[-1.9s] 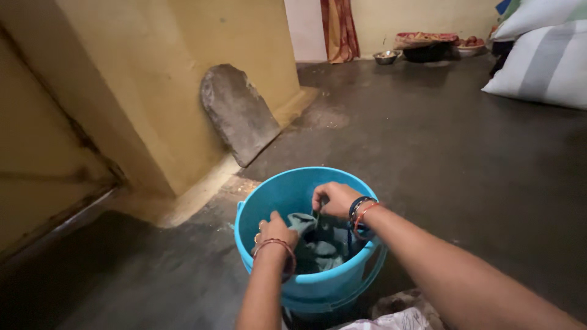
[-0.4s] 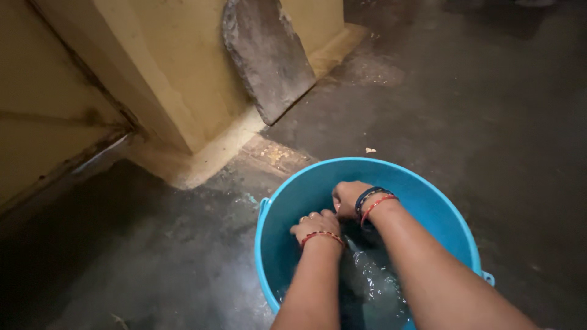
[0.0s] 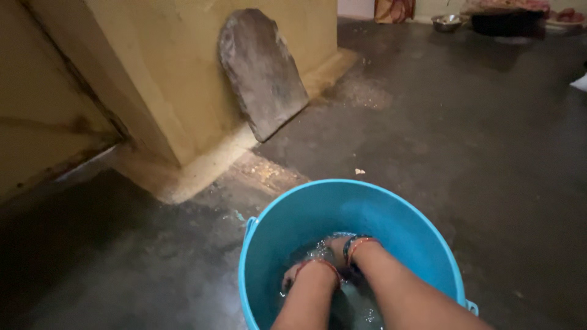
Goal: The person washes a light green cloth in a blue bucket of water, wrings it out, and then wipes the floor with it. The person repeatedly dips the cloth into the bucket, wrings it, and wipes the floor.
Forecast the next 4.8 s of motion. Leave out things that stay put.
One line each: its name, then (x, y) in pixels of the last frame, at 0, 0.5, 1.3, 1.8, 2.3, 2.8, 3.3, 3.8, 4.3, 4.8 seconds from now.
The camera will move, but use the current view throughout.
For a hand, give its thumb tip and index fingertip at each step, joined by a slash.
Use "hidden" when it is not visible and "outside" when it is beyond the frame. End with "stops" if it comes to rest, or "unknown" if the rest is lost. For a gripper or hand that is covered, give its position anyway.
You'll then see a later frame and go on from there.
light green cloth: (349, 291) (348, 285) (345, 282) (348, 277) (349, 293) (346, 307) (347, 300) (331, 206) (326, 199) (323, 144)
left hand: (333, 284)/(322, 278) (321, 261)/(317, 257) (318, 246)/(314, 249) (317, 246)/(315, 247) (317, 248)/(314, 250) (317, 251)/(313, 249) (356, 264)/(324, 217) (319, 222)/(318, 229) (308, 152)/(309, 153) (283, 115)/(295, 102)
right hand: (330, 267)/(322, 251) (324, 250)/(326, 240) (328, 259)/(333, 256) (327, 242)/(330, 237) (338, 258)/(340, 251) (334, 262)/(338, 259) (327, 206)/(323, 205) (363, 84)/(357, 87) (340, 261)/(326, 225) (340, 175)/(341, 169)

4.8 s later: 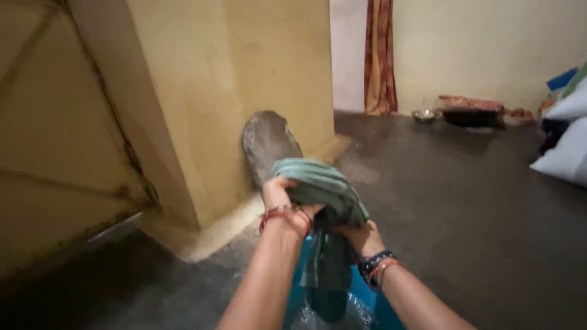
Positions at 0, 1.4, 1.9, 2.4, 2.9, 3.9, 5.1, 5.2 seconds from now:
light green cloth: (323, 200) (321, 193) (329, 199) (325, 206) (333, 211) (314, 224) (332, 253) (329, 250)
left hand: (293, 178)/(302, 170) (290, 167)/(281, 175) (304, 171)/(296, 167) (298, 180)/(309, 179) (323, 184)/(313, 179) (307, 198)/(326, 208) (360, 224)/(345, 239) (357, 220)/(343, 235)
right hand: (337, 226)/(339, 222) (353, 231)/(343, 224) (356, 176)/(324, 185) (363, 195)/(351, 195) (369, 198)/(334, 215) (319, 221)/(326, 207) (308, 294)/(298, 288) (309, 283)/(292, 281)

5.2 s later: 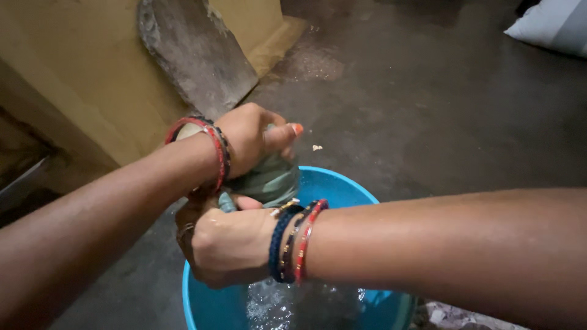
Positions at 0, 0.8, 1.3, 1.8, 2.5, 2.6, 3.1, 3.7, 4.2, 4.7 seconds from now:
light green cloth: (268, 180) (269, 177) (251, 219) (245, 224) (128, 225) (112, 231) (117, 212) (212, 160) (295, 190) (284, 165)
blue plastic bucket: (298, 280) (298, 280) (298, 280) (239, 272) (54, 321) outside outside stops
left hand: (302, 132)/(286, 156) (289, 129)/(281, 155) (253, 178)/(263, 190) (204, 198)/(203, 210) (20, 272)/(35, 293) (3, 285)/(22, 308) (34, 237)/(59, 235) (180, 151)/(183, 149) (262, 165)/(256, 174) (206, 113)/(193, 106)
right hand: (247, 225)/(223, 229) (245, 251)/(246, 243) (254, 202)/(256, 186) (247, 173)/(256, 170) (189, 176)/(173, 183) (172, 176)/(158, 183) (183, 190)/(163, 194) (251, 141)/(233, 150) (301, 160)/(306, 171) (321, 123)/(320, 128)

